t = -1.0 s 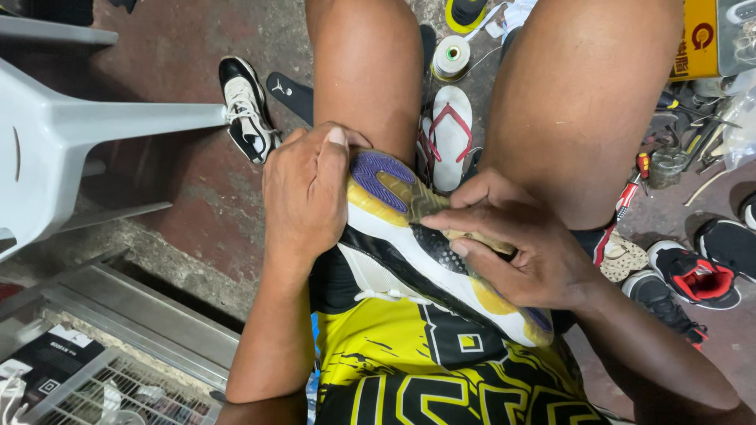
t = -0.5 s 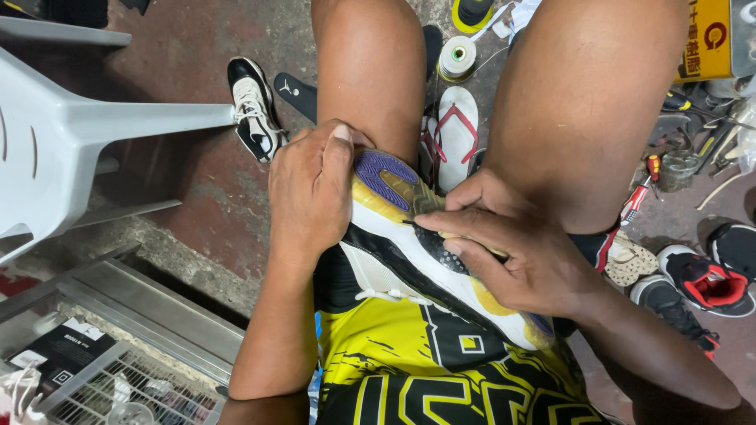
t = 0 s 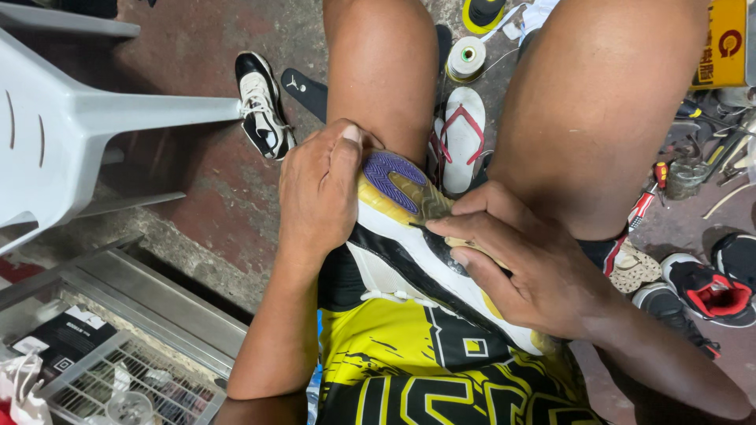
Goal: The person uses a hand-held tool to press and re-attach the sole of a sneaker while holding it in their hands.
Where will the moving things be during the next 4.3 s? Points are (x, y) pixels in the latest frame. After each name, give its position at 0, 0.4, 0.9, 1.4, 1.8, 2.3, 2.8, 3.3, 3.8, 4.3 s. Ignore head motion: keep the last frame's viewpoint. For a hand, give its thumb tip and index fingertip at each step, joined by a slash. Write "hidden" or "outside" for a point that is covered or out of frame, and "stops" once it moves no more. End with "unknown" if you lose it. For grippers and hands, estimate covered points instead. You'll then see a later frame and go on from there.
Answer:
white and black sneaker with yellow and purple sole: (428, 253) (421, 249) (417, 244) (411, 242) (410, 243) (417, 244) (407, 237) (408, 232) stops
small wooden-handled awl tool: (456, 242) (442, 237) (450, 231) (448, 223) (442, 218) (459, 213) (459, 231) (459, 233) (452, 231) (444, 225)
left hand: (349, 129)/(367, 149) (335, 130)/(365, 151) (337, 127)/(366, 146) (336, 120)/(362, 145) (332, 120)/(361, 145) (344, 124)/(365, 141) (344, 138)/(366, 145) stops
right hand: (457, 256)/(435, 222) (449, 255)/(426, 218) (454, 245)/(437, 213) (440, 235)/(441, 209) (431, 229)/(434, 207) (443, 221)/(445, 196) (454, 241)/(448, 209) (454, 240)/(443, 208) (452, 241)/(439, 209) (451, 238)/(433, 206)

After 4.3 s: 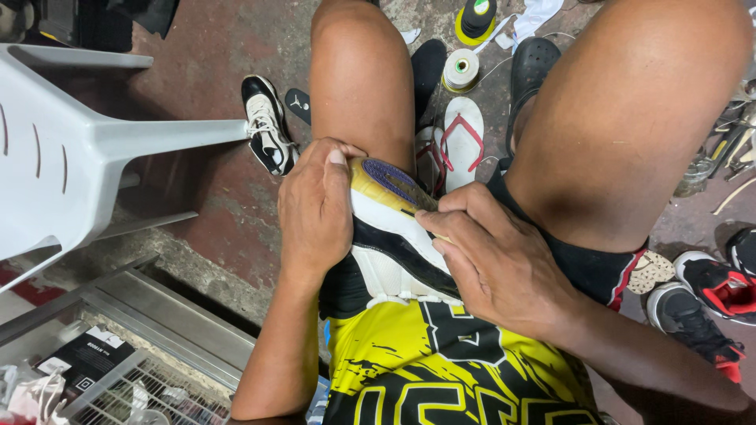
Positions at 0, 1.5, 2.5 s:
white and black sneaker with yellow and purple sole: (399, 240) (385, 233) (394, 232)
small wooden-handled awl tool: (437, 234) (402, 208) (413, 216)
left hand: (332, 152)/(356, 156) (320, 157)/(351, 162) (370, 248)/(364, 260)
right hand: (445, 246)/(425, 216) (408, 237)/(402, 212) (423, 235)/(411, 207)

